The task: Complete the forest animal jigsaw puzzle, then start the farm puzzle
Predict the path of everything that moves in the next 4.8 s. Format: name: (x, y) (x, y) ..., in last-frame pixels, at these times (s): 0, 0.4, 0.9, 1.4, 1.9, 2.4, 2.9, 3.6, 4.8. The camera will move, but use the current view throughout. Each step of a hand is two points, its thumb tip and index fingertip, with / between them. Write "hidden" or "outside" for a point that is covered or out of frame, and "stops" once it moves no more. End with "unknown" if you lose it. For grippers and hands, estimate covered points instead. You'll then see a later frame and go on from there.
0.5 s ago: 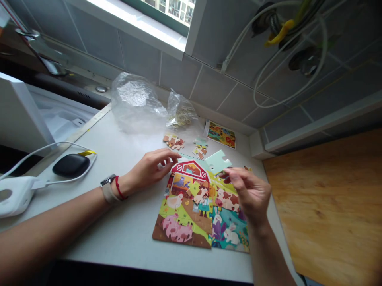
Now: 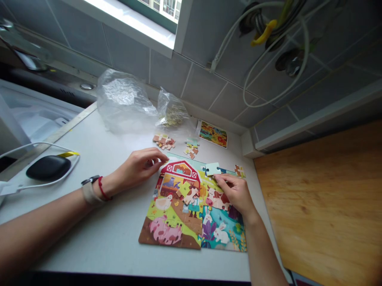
pale blue sky corner puzzle piece with tractor: (213, 169) (213, 171) (212, 171) (221, 169) (218, 169) (218, 170) (221, 174) (230, 176) (229, 178)
right hand: (216, 176)/(213, 177) (221, 172)/(218, 174) (211, 173)/(214, 162) (223, 170)/(225, 158) (220, 169)/(224, 171) (221, 168)/(224, 169) (224, 168)/(221, 164) (231, 166)/(228, 165) (225, 170)/(226, 163)

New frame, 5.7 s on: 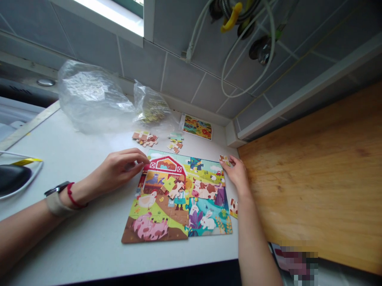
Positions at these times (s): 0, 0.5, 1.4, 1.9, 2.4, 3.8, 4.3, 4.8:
sky and meadow puzzle piece with sheep: (176, 140) (176, 140) (179, 139) (180, 138) (200, 163) (194, 164) (197, 164) (198, 165)
left hand: (145, 163)/(148, 167) (143, 159)/(147, 161) (182, 145)/(187, 140) (178, 140)/(187, 131) (201, 171)/(210, 163) (190, 162)/(192, 157) (190, 160)/(192, 156) (190, 166)/(191, 162)
right hand: (220, 161)/(226, 155) (223, 157)/(225, 155) (209, 161)/(203, 159) (220, 157)/(214, 155) (228, 154)/(223, 153) (228, 155)/(223, 153) (223, 153)/(219, 152) (233, 152)/(229, 151)

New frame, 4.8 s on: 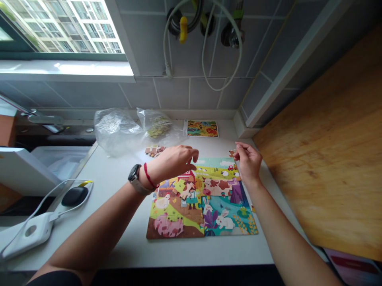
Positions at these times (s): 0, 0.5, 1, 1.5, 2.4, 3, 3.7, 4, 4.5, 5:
green grass puzzle piece with cow legs: (184, 188) (189, 186) (218, 184) (228, 188) (232, 192) (227, 198) (220, 204) (219, 207) (217, 210) (210, 205)
left hand: (194, 167)/(194, 163) (180, 183)/(184, 179) (216, 187)/(220, 179) (221, 199)/(225, 192) (227, 198)/(233, 188) (224, 208)/(230, 199) (209, 211)/(216, 210) (212, 212)/(216, 200) (213, 221)/(214, 203) (206, 215)/(207, 196)

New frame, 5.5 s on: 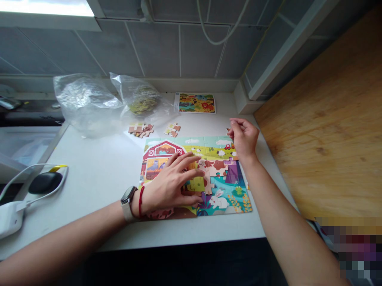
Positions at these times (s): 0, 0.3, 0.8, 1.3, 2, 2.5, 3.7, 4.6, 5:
puzzle piece with fence and brown soil: (229, 131) (229, 131) (229, 131) (229, 131) (234, 131) (227, 122) (224, 122) (231, 166) (233, 166)
left hand: (201, 199)/(203, 177) (200, 193)/(196, 187) (199, 204)/(212, 190) (201, 209)/(213, 178) (197, 196)/(207, 188) stops
right hand: (230, 120)/(229, 121) (231, 121)/(229, 121) (230, 121)/(229, 121) (237, 119)/(236, 119) (230, 133)/(237, 131) (227, 123)/(234, 112) (224, 124)/(238, 121) (225, 160)/(228, 153) (228, 164)/(232, 159)

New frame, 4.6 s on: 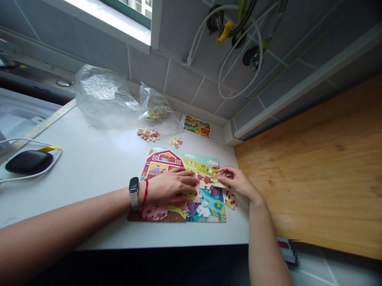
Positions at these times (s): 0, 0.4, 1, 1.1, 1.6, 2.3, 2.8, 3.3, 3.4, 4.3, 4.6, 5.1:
puzzle piece with fence and brown soil: (219, 182) (219, 183) (218, 192) (215, 194) (207, 194) (196, 207) (193, 211) stops
brown and white cow-spotted puzzle piece: (230, 200) (230, 200) (230, 200) (230, 200) (230, 200) (230, 200) (230, 200) (230, 200) (230, 200) (231, 200) (234, 194) (221, 189)
left hand: (191, 201)/(197, 197) (191, 201)/(197, 196) (191, 201)/(196, 196) (191, 201)/(196, 196) (191, 201)/(197, 196) (186, 198)/(196, 195) (188, 195)/(196, 194) (190, 198)/(196, 195) (190, 202)/(197, 196) (188, 209)/(197, 195) stops
right hand: (215, 177)/(216, 172) (214, 181)/(217, 177) (218, 188)/(218, 183) (216, 190)/(218, 187) (207, 192)/(210, 190) (195, 204)/(194, 201) (195, 219)/(190, 202) (192, 219)/(189, 202) (192, 219)/(190, 202) (231, 206)/(234, 198) (234, 193)/(234, 191) (220, 185)/(216, 186)

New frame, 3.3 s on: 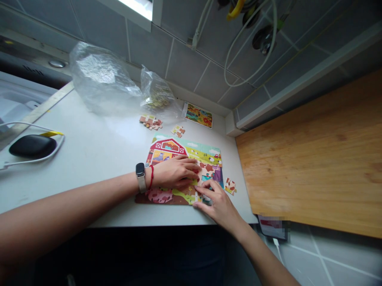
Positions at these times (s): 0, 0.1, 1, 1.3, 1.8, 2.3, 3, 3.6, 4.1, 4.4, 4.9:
brown and white cow-spotted puzzle piece: (230, 186) (230, 186) (231, 186) (235, 181) (223, 176) (220, 169) stops
left hand: (193, 184)/(199, 181) (194, 188)/(200, 182) (191, 194)/(200, 181) stops
right hand: (195, 203)/(192, 187) (195, 203)/(192, 188) (230, 192)/(234, 185) (235, 180)/(234, 178) (221, 173)/(217, 174) (218, 164)/(219, 165) (218, 172)/(218, 167) (216, 173)/(216, 154) (218, 174)/(214, 147) (219, 173)/(206, 143) (217, 172)/(201, 142)

